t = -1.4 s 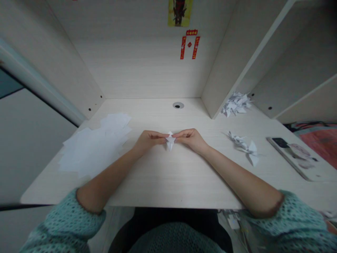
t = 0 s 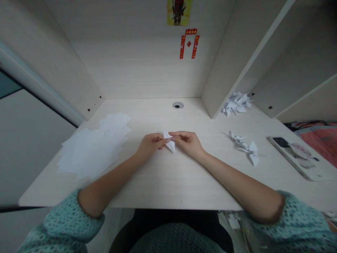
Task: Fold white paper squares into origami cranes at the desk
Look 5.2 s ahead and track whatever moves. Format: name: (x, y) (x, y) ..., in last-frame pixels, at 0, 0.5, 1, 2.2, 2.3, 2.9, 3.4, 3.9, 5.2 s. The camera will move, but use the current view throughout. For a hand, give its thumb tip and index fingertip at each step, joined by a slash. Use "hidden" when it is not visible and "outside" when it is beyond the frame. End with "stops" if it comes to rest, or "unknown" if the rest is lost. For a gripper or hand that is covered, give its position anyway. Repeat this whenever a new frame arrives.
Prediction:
partly folded white paper crane: (170, 142) (168, 141) (168, 141) (167, 144) (167, 144) (167, 143) (167, 143) (169, 140) (168, 135)
left hand: (170, 140)/(167, 143) (169, 137)/(166, 141) (169, 139)/(169, 141) (167, 137)/(167, 142) (167, 136)/(165, 143) (164, 134)/(166, 135) (162, 132)/(163, 134) (163, 132)/(164, 134) (168, 136)/(170, 138)
right hand: (171, 139)/(169, 135) (170, 139)/(168, 136) (168, 142)/(167, 144) (167, 145)/(169, 152) (167, 146)/(169, 151) (167, 145)/(169, 151) (167, 146)/(169, 151) (168, 142)/(172, 148) (173, 139)/(167, 130)

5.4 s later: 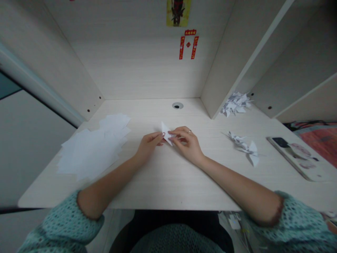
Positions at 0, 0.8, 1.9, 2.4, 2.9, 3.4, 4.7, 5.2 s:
left hand: (166, 134)/(168, 138) (164, 134)/(167, 136) (165, 134)/(168, 133) (170, 140)/(166, 126) (169, 139)/(165, 126) (169, 138)/(167, 127) (171, 143)/(171, 133) (169, 143)/(170, 132)
right hand: (172, 139)/(169, 134) (174, 139)/(168, 140) (173, 139)/(170, 138) (169, 142)/(169, 142) (169, 140)/(171, 141) (174, 140)/(173, 137) (179, 135)/(174, 132) (176, 137)/(177, 136)

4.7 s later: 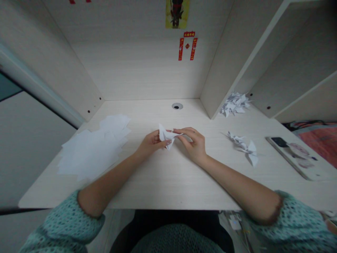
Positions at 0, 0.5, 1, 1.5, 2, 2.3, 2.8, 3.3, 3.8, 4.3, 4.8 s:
left hand: (171, 143)/(170, 133) (169, 143)/(170, 132) (167, 140)/(167, 130) (167, 143)/(168, 133) (166, 141)/(167, 131) (167, 144)/(168, 133) (169, 145)/(169, 135) (168, 142)/(168, 136) (165, 140)/(166, 132) (165, 138)/(164, 130) (164, 135)/(165, 128)
right hand: (178, 135)/(174, 132) (175, 137)/(176, 136) (176, 136)/(174, 134) (177, 136)/(178, 136) (180, 132)/(176, 127) (171, 142)/(169, 133) (171, 140)/(169, 135) (172, 140)/(169, 135) (172, 139)/(169, 134) (175, 138)/(169, 132) (175, 133)/(171, 128)

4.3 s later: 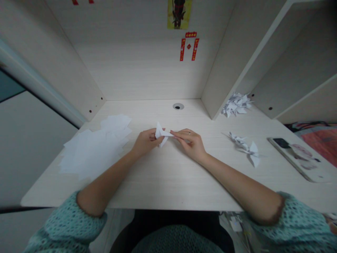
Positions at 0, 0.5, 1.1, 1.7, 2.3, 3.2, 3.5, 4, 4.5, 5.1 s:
partly folded white paper crane: (162, 134) (163, 133) (167, 135) (171, 135) (171, 136) (171, 138) stops
left hand: (166, 138)/(166, 130) (165, 135)/(166, 128) (170, 145)/(170, 131) (173, 149)/(165, 121) (171, 146)/(170, 133) (167, 141)/(170, 135) (167, 141)/(170, 135) (167, 142)/(170, 136) stops
right hand: (176, 138)/(170, 132) (176, 133)/(172, 129) (169, 144)/(169, 135) (174, 138)/(172, 135) (176, 138)/(174, 128) (173, 140)/(171, 133) (175, 139)/(170, 132) stops

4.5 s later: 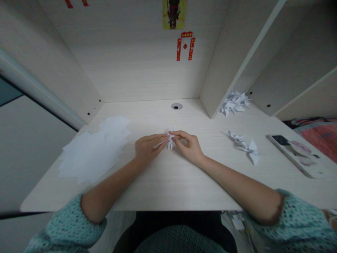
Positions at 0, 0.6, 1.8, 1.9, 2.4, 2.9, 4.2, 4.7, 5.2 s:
left hand: (166, 143)/(169, 139) (167, 144)/(169, 140) (167, 140)/(167, 129) (166, 140)/(166, 128) (164, 138)/(164, 133) (165, 139)/(165, 135) (166, 139)/(162, 140) (169, 142)/(167, 136) (169, 141)/(168, 143)

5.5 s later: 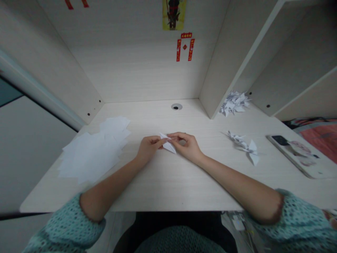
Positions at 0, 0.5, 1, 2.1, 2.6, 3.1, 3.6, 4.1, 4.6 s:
left hand: (168, 139)/(165, 147) (168, 141)/(166, 145) (162, 135)/(164, 137) (165, 136)/(159, 145) (161, 133)/(158, 143) (160, 132)/(156, 142) (162, 134)/(161, 143) (160, 133)/(159, 141) (163, 133)/(160, 142)
right hand: (169, 141)/(167, 137) (167, 145)/(169, 148) (166, 147)/(171, 151) (167, 144)/(172, 151) (166, 145)/(170, 152) (167, 145)/(168, 154) (166, 148)/(166, 154) (165, 147)/(167, 154) (166, 149)/(172, 157)

